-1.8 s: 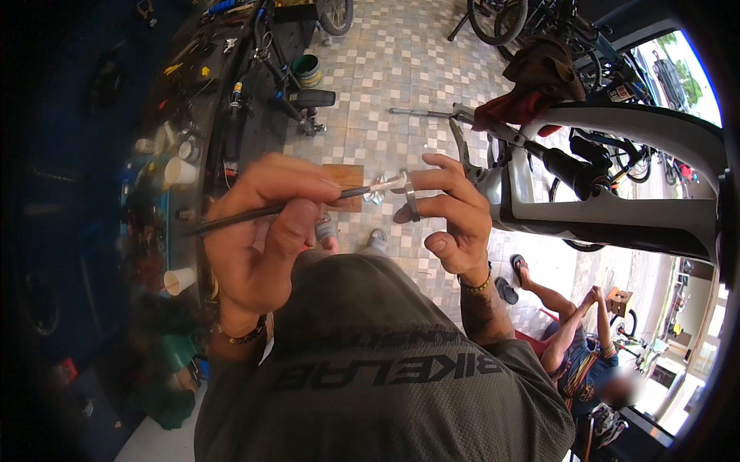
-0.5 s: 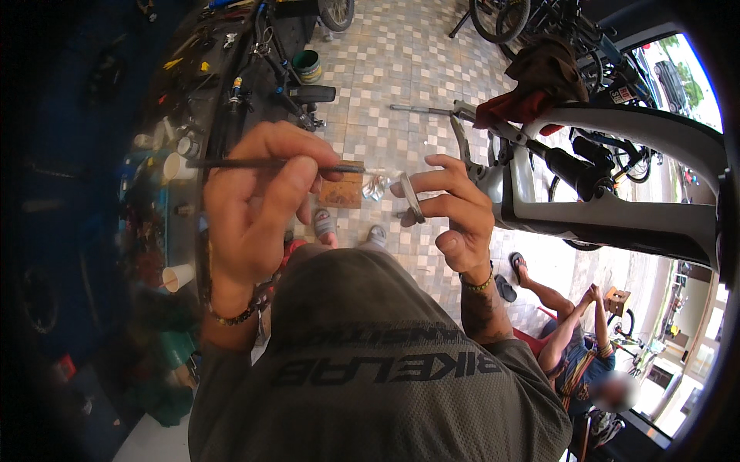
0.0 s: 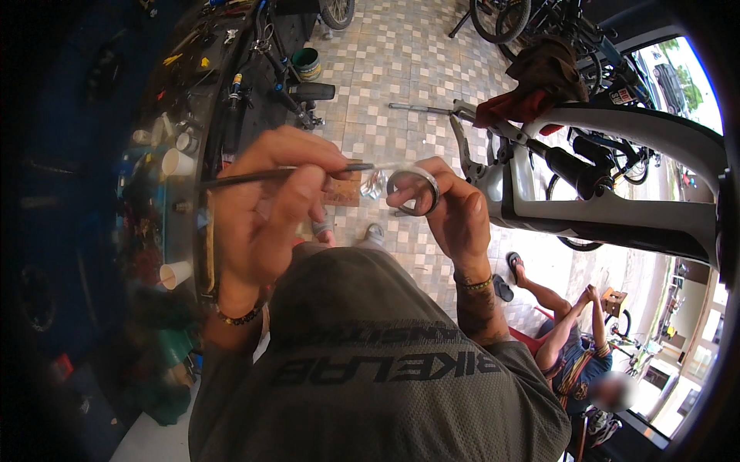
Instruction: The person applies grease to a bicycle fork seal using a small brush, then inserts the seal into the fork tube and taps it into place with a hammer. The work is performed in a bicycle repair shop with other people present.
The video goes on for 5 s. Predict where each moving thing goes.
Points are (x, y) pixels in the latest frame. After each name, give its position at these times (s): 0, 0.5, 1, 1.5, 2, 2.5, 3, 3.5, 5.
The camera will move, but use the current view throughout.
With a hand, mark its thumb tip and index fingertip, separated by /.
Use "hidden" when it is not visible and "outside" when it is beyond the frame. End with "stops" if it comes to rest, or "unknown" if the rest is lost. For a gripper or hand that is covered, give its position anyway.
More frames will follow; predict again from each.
thin black-handled grease brush: (303, 172) (302, 176) (323, 197) (303, 205) (306, 216) (316, 205) (313, 201) (338, 214) (323, 207)
silver ring-shaped fork seal: (412, 192) (416, 190) (415, 193) (420, 194) (423, 183) (423, 182) (435, 177) (438, 168) (430, 177)
left hand: (310, 174)/(331, 162) (302, 171)/(318, 159) (336, 192)/(351, 181) (313, 203)/(325, 191) (323, 202)/(343, 193) (334, 197)/(351, 188) (320, 200)/(335, 192) (352, 206)/(366, 198) (345, 206)/(357, 203)
right hand: (484, 198)/(415, 210) (491, 197)/(420, 208) (492, 199)/(421, 212) (495, 198)/(425, 213) (501, 179)/(434, 204) (500, 179)/(434, 203) (502, 162)/(453, 192) (474, 151)/(460, 181) (477, 148)/(430, 163)

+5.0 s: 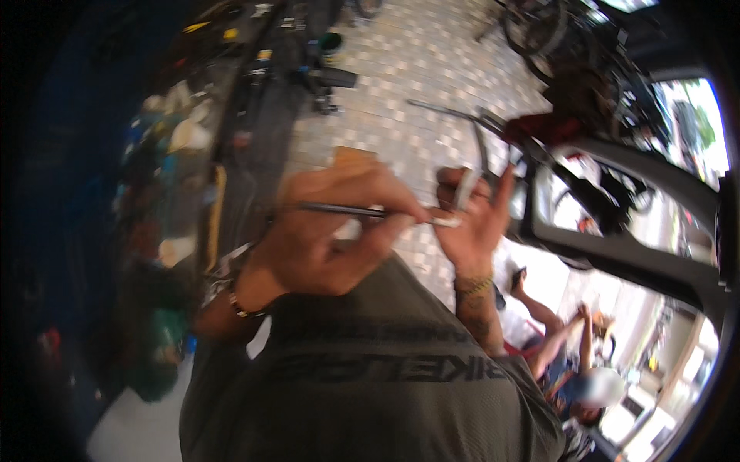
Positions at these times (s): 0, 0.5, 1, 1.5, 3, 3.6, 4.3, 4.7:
thin black-handled grease brush: (372, 213) (160, 106) (187, 96) (198, 74) (297, 149) (271, 111) (262, 102) (268, 108)
silver ring-shaped fork seal: (465, 191) (437, 149) (410, 154) (400, 131) (408, 135) (401, 118) stops
left hand: (396, 216)/(409, 215) (164, 102)/(167, 102) (198, 106)/(199, 104) (169, 71)/(187, 68) (299, 152)/(316, 143) (279, 111)/(292, 103) (274, 101)/(287, 95) (279, 107)/(288, 102)
right hand: (512, 170)/(471, 178) (491, 148)/(447, 146) (469, 156)/(418, 147) (462, 130)/(415, 128) (470, 136)/(418, 126) (478, 146)/(402, 102) (492, 164)/(407, 104) (495, 162)/(412, 103)

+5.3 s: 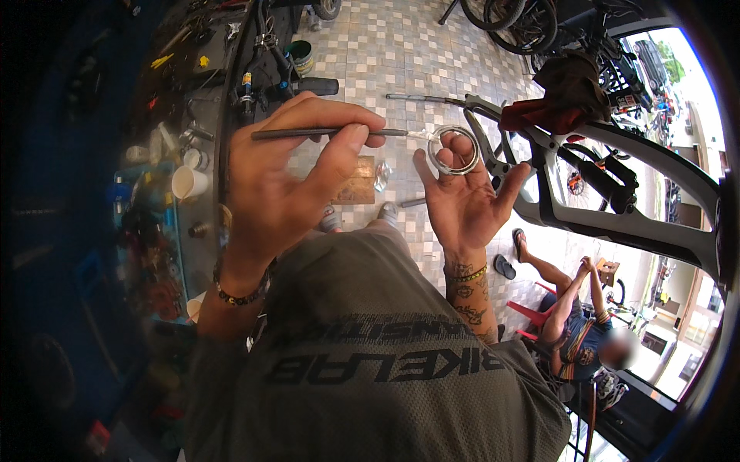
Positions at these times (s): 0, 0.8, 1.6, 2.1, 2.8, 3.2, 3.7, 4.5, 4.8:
thin black-handled grease brush: (345, 132) (352, 154) (342, 174) (349, 147) (362, 153) (332, 138) (328, 139) (339, 129) (336, 128)
silver ring-shaped fork seal: (453, 150) (447, 158) (443, 155) (443, 132) (440, 130) (440, 129) (444, 131) (453, 137) (453, 139)
left hand: (354, 133)/(368, 124) (359, 158)/(377, 150) (343, 174)/(368, 168) (344, 151)/(360, 138) (358, 157)/(378, 143) (333, 142)/(349, 129) (325, 139)/(344, 126) (346, 128)/(366, 118) (342, 123)/(359, 112)
right hand: (531, 171)/(463, 139) (529, 175)/(454, 149) (524, 169)/(449, 147) (502, 153)/(444, 116) (507, 153)/(439, 115) (507, 153)/(441, 115) (516, 157)/(452, 116) (532, 177)/(462, 124) (531, 179)/(466, 126)

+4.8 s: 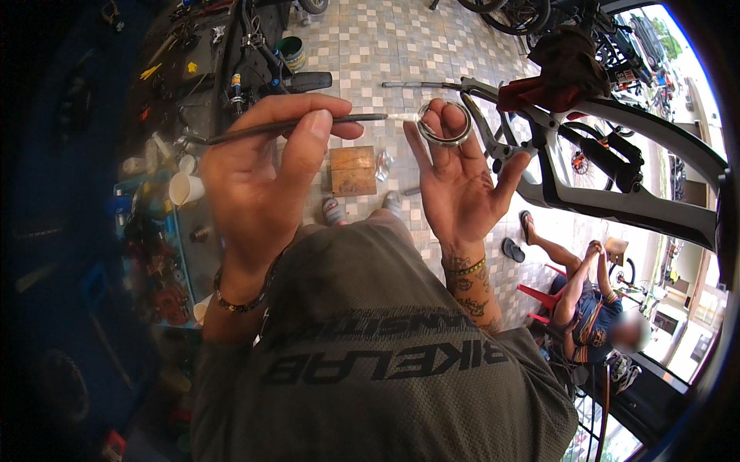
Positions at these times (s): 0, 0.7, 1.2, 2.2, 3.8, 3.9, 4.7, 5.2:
thin black-handled grease brush: (312, 122) (212, 100) (158, 150) hidden (532, 244) (533, 247) (577, 351) (575, 366)
silver ring-shaped fork seal: (444, 122) (451, 130) (440, 161) (449, 171) (538, 340) (537, 344) (538, 377) (544, 361)
left hand: (317, 117)/(336, 103) (222, 90)/(237, 81) (170, 154)/(170, 151) (144, 161)/(141, 159) (549, 231)/(540, 225) (548, 231)/(545, 227) (585, 347)/(582, 341) (580, 363)/(581, 357)
right hand: (530, 160)/(456, 109) (527, 158)/(457, 122) (458, 163)/(438, 154) (455, 182)/(444, 170) (538, 343)/(542, 335) (537, 346)/(543, 337) (530, 373)/(539, 374) (537, 360)/(544, 359)

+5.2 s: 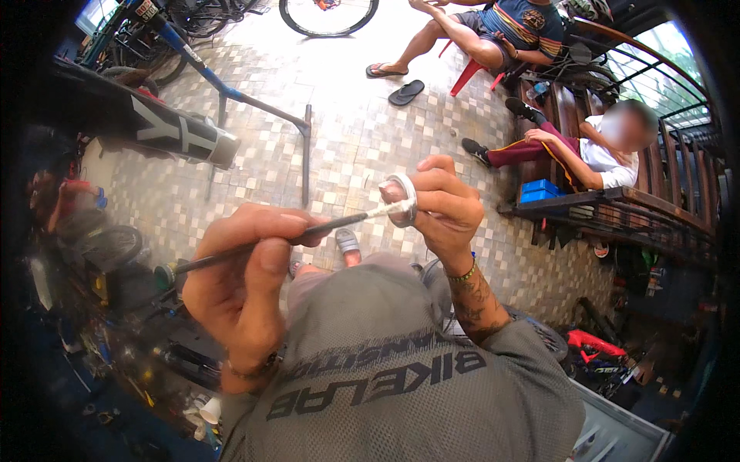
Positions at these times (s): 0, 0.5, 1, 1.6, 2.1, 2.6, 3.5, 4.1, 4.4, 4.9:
thin black-handled grease brush: (295, 238) (306, 235) (300, 209) (303, 225) (314, 238) (291, 217) (304, 233) (296, 222) (296, 232) (311, 228)
silver ring-shaped fork seal: (400, 200) (398, 194) (402, 194) (397, 199) (394, 189) (387, 186) (389, 178) (383, 184) (387, 184) (389, 183)
left hand: (274, 240)/(286, 215) (293, 230)/(307, 212) (286, 213)/(303, 196) (291, 215)/(304, 205) (315, 235)/(322, 220) (308, 208)/(314, 193) (311, 231)/(316, 213) (293, 229)/(304, 212) (298, 233)/(310, 216) (317, 224)/(331, 211)
right hand: (388, 217)/(393, 202) (388, 203)/(391, 195) (392, 205)/(395, 197) (388, 211)/(390, 201) (391, 200)/(390, 191) (385, 194)/(383, 186) (381, 186)/(379, 172) (380, 189)/(373, 177) (383, 193)/(375, 175) (385, 189)/(377, 172)

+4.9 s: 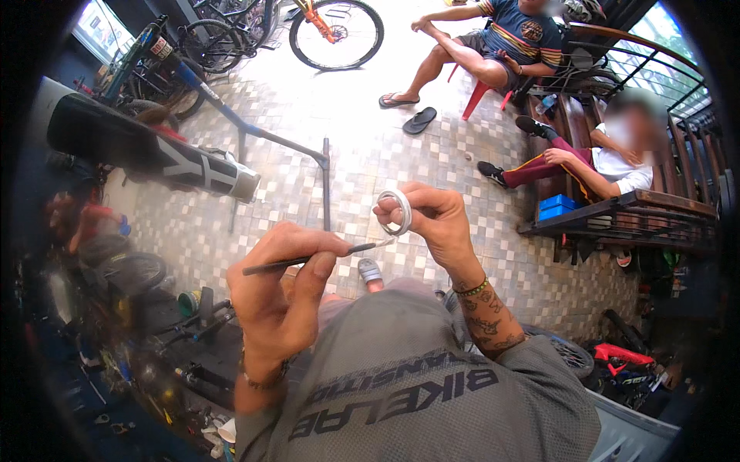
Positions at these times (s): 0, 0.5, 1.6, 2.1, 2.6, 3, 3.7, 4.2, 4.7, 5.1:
thin black-handled grease brush: (318, 256) (332, 244) (359, 244) (318, 238) (336, 253) (352, 271) (278, 278) (278, 264) (275, 249) (293, 247)
silver ring-shaped fork seal: (393, 213) (408, 207) (411, 192) (444, 181) (415, 175) (403, 173) (387, 194) (390, 194) (397, 192) (403, 190)
left hand: (323, 253)/(334, 241) (334, 243)/(343, 230) (338, 254)/(348, 242) (296, 246)/(308, 226) (320, 287)/(319, 258) (340, 296)/(347, 278) (248, 290)/(264, 262) (245, 270)/(263, 246) (246, 258)/(263, 238) (259, 255)/(277, 235)
right hand: (390, 218)/(381, 203) (406, 212)/(396, 199) (412, 195)/(400, 183) (462, 177)/(440, 159) (432, 183)/(412, 155) (422, 180)/(400, 151) (387, 203)/(379, 178) (387, 204)/(379, 181) (398, 203)/(388, 179) (405, 203)/(398, 177)

